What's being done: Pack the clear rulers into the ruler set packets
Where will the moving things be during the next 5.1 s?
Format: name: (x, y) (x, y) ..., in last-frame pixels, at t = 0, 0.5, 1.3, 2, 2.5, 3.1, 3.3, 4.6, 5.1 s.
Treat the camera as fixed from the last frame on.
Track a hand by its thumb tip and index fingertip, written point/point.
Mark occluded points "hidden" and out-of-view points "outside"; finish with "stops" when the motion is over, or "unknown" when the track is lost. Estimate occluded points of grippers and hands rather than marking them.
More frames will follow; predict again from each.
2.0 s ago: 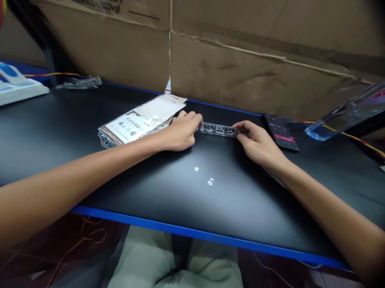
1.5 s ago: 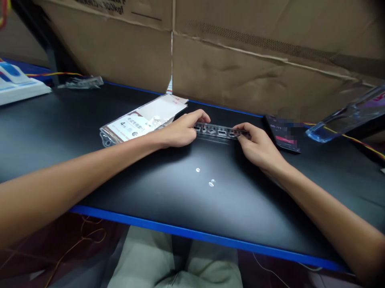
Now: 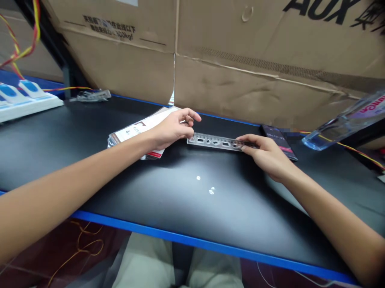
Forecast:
stack of clear stencil rulers: (217, 142) (214, 146) (223, 122) stops
brown-striped ruler set packet: (145, 127) (145, 127) (148, 127) (151, 127) (200, 164) (202, 147) (197, 147) (188, 133) (187, 132)
left hand: (191, 138)/(200, 122) (189, 136)/(192, 126) (180, 112)/(180, 105) (171, 122)/(161, 100) (214, 138)/(214, 118) (221, 148)/(204, 124) (217, 147)/(203, 121) (199, 131)/(189, 121) (194, 130)/(189, 123)
right hand: (240, 146)/(233, 143) (228, 155)/(225, 141) (228, 127)/(223, 123) (213, 178)/(205, 169) (211, 160)/(219, 136) (229, 137)/(230, 132) (229, 137)/(229, 132) (231, 126)/(229, 126) (236, 121)/(238, 117)

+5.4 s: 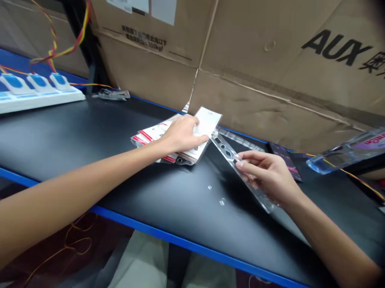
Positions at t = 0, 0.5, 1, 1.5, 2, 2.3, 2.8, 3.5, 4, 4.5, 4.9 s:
brown-striped ruler set packet: (200, 134) (213, 151) (206, 150) (220, 155) (217, 155) (216, 155) (219, 157) (219, 157) (231, 165) (242, 164) (253, 184)
red-striped ruler set packet: (158, 130) (158, 130) (158, 130) (158, 130) (158, 130) (158, 130) (158, 130) (158, 130) (158, 130) (158, 130) (169, 129)
clear stencil ruler: (242, 170) (240, 173) (233, 169) (237, 162) (231, 163) hidden hidden hidden hidden hidden hidden
left hand: (208, 137)/(200, 127) (226, 150)/(216, 138) (220, 140)/(208, 137) (230, 144)/(220, 149) (226, 144)/(217, 146) (225, 145)/(218, 146) (229, 146)/(220, 142) (224, 146)/(222, 140) (236, 156)/(231, 146) (246, 159)/(240, 158) (184, 129)/(172, 121)
right hand: (237, 164)/(236, 160) (232, 157)/(240, 158) (231, 187)/(232, 168) (235, 171)/(233, 155) (236, 170)/(233, 158) (229, 173)/(231, 161) (221, 186)/(208, 173) (244, 152)/(249, 142) (244, 152)/(232, 154) (248, 157)/(240, 155) (249, 173)/(250, 174)

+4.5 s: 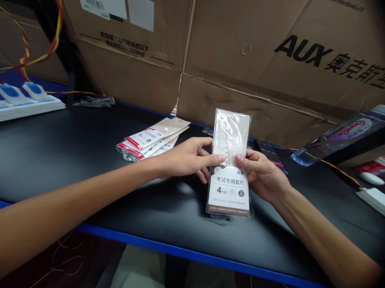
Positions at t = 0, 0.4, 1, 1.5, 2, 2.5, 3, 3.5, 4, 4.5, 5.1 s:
brown-striped ruler set packet: (230, 163) (244, 183) (245, 186) stops
red-striped ruler set packet: (155, 134) (156, 134) (185, 129) (220, 157) (232, 152) (242, 155) (241, 142) (199, 130) (177, 127) (179, 129) (180, 128)
left hand: (230, 159)/(226, 158) (172, 133)/(160, 126) (183, 115)/(180, 114) (213, 143)/(216, 141) (237, 175)/(238, 131) (247, 178)/(231, 134) (223, 167)/(221, 139) (194, 136)/(196, 126) (179, 130)/(179, 123) (181, 130)/(178, 119) (181, 131)/(176, 113)
right hand: (233, 156)/(226, 155) (237, 172)/(239, 172) (225, 159)/(220, 150) (223, 157)/(218, 157) (232, 154)/(218, 136) (239, 155)/(233, 149) (225, 155)/(221, 148) (236, 134)/(229, 133) (232, 143)/(227, 143) (237, 137)/(231, 133) (205, 158)/(209, 154)

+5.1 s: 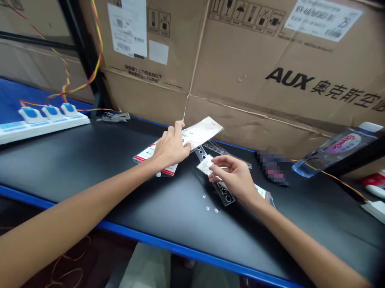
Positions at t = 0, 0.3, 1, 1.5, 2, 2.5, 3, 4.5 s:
red-striped ruler set packet: (188, 141) (205, 149) (215, 154) (225, 160) (223, 159) (216, 158) (227, 153) (238, 181)
clear stencil ruler: (214, 175) (220, 182) (222, 168) (231, 172) hidden hidden hidden hidden
left hand: (188, 143)/(184, 127) (204, 159)/(202, 145) (212, 171)/(209, 151) (225, 186)/(218, 162) (228, 181)/(216, 160) (221, 173)/(211, 159) (228, 177)/(220, 156) (201, 155)/(199, 158)
right hand: (209, 167)/(213, 163) (213, 163)/(220, 163) (229, 153)/(238, 154) (234, 148)/(241, 152) (232, 151)/(235, 152) (224, 160)/(216, 164) (241, 146)/(255, 135) (235, 173)/(230, 172)

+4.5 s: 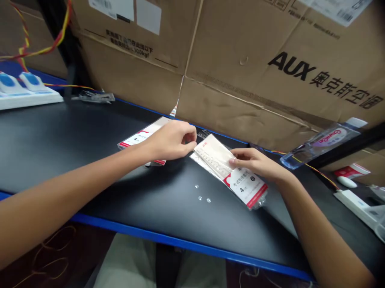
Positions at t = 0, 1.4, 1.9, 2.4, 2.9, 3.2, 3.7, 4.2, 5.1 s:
red-striped ruler set packet: (144, 135) (188, 163) (188, 172) (188, 161) (192, 154) (192, 153) (185, 137) (175, 132) (186, 148)
clear stencil ruler: hidden (216, 133) (208, 139) (210, 136) (219, 127) (219, 122) (209, 132) (207, 157) hidden
left hand: (195, 144)/(193, 146) (211, 150)/(210, 134) (202, 171)/(195, 151) (200, 140)/(196, 128) (206, 142)/(197, 138) (213, 153)/(201, 138) (196, 143)/(188, 126) (193, 131)/(179, 120) (204, 141)/(192, 132)
right hand: (229, 163)/(224, 162) (219, 132)/(211, 145) (203, 157)/(208, 150) (200, 152)/(212, 142) (211, 145)/(217, 134) (212, 144)/(219, 132) (219, 141)/(212, 140) (205, 157)/(206, 148) (201, 168)/(203, 150)

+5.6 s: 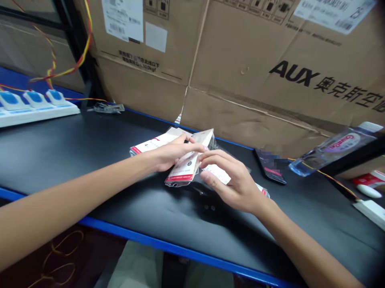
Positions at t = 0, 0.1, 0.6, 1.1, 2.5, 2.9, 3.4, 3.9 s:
red-striped ruler set packet: (190, 158) (192, 160) (196, 160) (221, 157) (231, 182) stops
red-striped ruler set packet: (156, 142) (156, 142) (156, 142) (156, 142) (166, 145) (167, 136) (174, 131) (203, 158)
clear stencil ruler: hidden hidden hidden hidden (237, 131) (233, 147) (230, 141) (206, 135)
left hand: (209, 150)/(199, 146) (210, 151)/(200, 147) (213, 146)/(204, 144) (211, 164)/(213, 151) (176, 145)/(166, 131) (177, 140)/(171, 132) (181, 129)/(178, 124) (215, 158)/(204, 144)
right hand: (202, 176)/(201, 173) (202, 178)/(202, 176) (226, 146)/(230, 140) (229, 152)/(229, 151) (247, 143)/(245, 143) (232, 161)/(236, 158) (235, 153)/(235, 156) (211, 161)/(214, 161)

